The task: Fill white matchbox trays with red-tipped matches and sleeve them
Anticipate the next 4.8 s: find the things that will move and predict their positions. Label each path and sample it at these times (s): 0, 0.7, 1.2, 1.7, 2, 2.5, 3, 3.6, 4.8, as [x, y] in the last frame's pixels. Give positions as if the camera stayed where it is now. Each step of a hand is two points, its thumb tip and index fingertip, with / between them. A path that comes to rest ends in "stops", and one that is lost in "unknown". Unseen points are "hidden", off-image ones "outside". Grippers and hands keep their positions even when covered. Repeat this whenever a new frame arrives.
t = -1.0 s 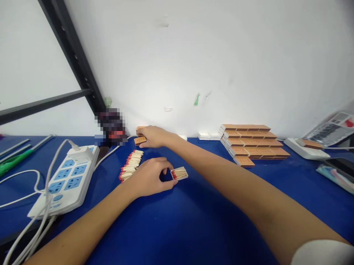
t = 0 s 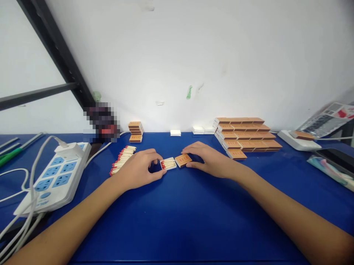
white matchbox tray with matches: [168, 164] [166, 159] [166, 159] [168, 159] [168, 158] [167, 157] [167, 158] [169, 156] hidden
orange matchbox sleeve: [183, 160] [181, 157] [181, 156] [178, 153] [182, 149] [182, 154] [181, 155] [182, 153] [177, 172]
left hand: [164, 171]/[162, 165] [164, 167]/[162, 161] [164, 166]/[163, 160] [167, 165]/[165, 162] [166, 164]/[164, 159] [166, 165]/[163, 160] [166, 167]/[164, 159] [167, 165]/[165, 154] [182, 188]/[176, 156]
right hand: [186, 165]/[180, 155] [182, 164]/[182, 155] [182, 163]/[182, 154] [178, 158]/[182, 151] [183, 156]/[184, 146] [182, 161]/[182, 150] [181, 165]/[179, 150] [180, 163]/[179, 149] [169, 178]/[165, 165]

